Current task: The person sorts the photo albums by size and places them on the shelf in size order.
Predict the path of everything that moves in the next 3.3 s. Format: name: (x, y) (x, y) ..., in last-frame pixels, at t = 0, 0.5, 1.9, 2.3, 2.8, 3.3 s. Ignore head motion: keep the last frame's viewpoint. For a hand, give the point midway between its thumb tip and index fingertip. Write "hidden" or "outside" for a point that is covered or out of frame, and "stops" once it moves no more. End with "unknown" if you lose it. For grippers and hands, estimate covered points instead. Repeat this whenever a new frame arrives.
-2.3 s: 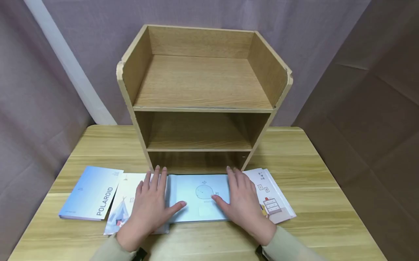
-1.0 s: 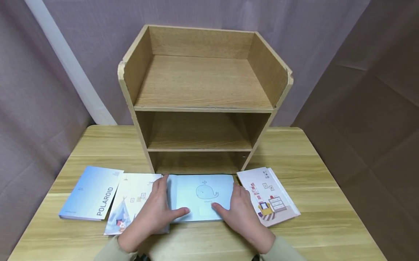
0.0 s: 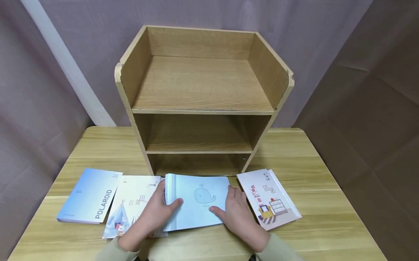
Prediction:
light blue whale photo album: (197, 201) (194, 199) (195, 186) (197, 180) (200, 164) (197, 158)
left hand: (184, 188) (181, 186) (169, 177) (171, 177) (168, 169) (163, 160)
right hand: (228, 195) (228, 192) (234, 186) (241, 179) (246, 168) (240, 170)

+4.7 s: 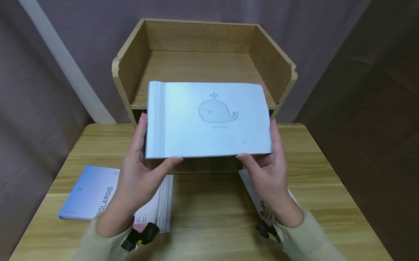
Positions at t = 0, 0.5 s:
light blue whale photo album: (208, 118) (209, 105)
left hand: (169, 137) (170, 123)
right hand: (265, 138) (266, 122)

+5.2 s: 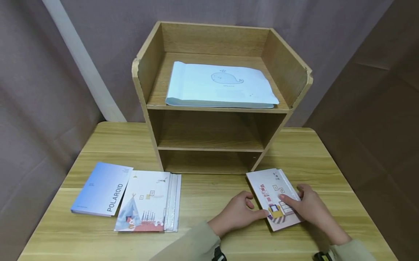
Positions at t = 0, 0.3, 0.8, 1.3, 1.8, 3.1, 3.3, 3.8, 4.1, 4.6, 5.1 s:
white album with yellow armchair cover: (276, 198) (275, 198) (275, 199) (275, 199) (273, 200) (226, 174) (221, 171) (215, 162) (210, 156) (204, 152) (192, 145)
left hand: (266, 204) (267, 205) (266, 205) (265, 204) (262, 203) (222, 191) (220, 191) (213, 182) (208, 177) (199, 172) (186, 164)
right hand: (295, 190) (296, 191) (295, 191) (296, 194) (293, 189) (253, 170) (249, 166) (242, 166) (236, 173) (229, 175) (217, 169)

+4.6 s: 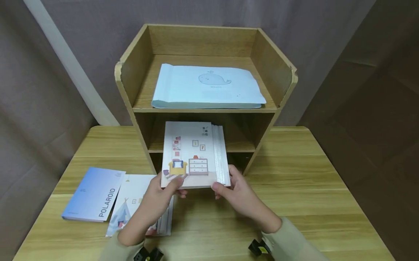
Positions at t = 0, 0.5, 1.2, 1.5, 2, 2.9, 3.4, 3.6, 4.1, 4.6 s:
white album with yellow armchair cover: (194, 154) (183, 147) (177, 136) (176, 133) (177, 129) stops
white album with teepee cover: (132, 201) (132, 201) (132, 201) (132, 201) (132, 201) (132, 201) (132, 201) (132, 201) (139, 199) (140, 204)
left hand: (190, 174) (176, 166) (168, 157) (170, 152) (171, 150) (173, 151) (171, 173) (162, 179) (147, 187) (143, 190)
right hand: (220, 176) (208, 170) (199, 161) (199, 159) (199, 156) (199, 157) (195, 172) (194, 178) (190, 187) (184, 192)

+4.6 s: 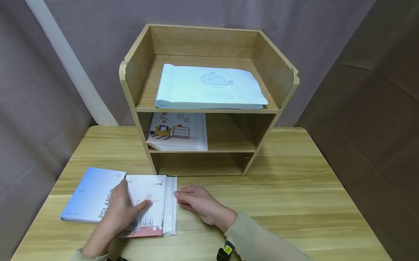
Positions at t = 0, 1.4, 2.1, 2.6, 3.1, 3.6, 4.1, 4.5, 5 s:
white album with teepee cover: (145, 204) (151, 206) (184, 204) (203, 199) (210, 190) (214, 182) (216, 179) (217, 166) (220, 160)
left hand: (144, 190) (150, 189) (179, 189) (193, 191) (207, 206) (212, 204) (214, 202) (213, 192) (216, 185)
right hand: (184, 192) (181, 196) (203, 190) (221, 188) (230, 181) (235, 173) (237, 175) (236, 187) (238, 188)

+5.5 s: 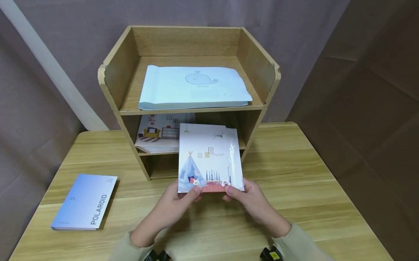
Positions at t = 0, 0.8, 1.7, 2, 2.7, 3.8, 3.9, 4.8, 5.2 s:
white album with teepee cover: (209, 157) (215, 138) (215, 136) (215, 133) (215, 131) stops
left hand: (208, 183) (215, 161) (216, 159) (215, 155) (216, 158) (214, 154) (213, 155) (189, 180) (174, 185)
right hand: (232, 185) (239, 160) (238, 161) (237, 156) (234, 157) (231, 153) (230, 154) (212, 173) (198, 180)

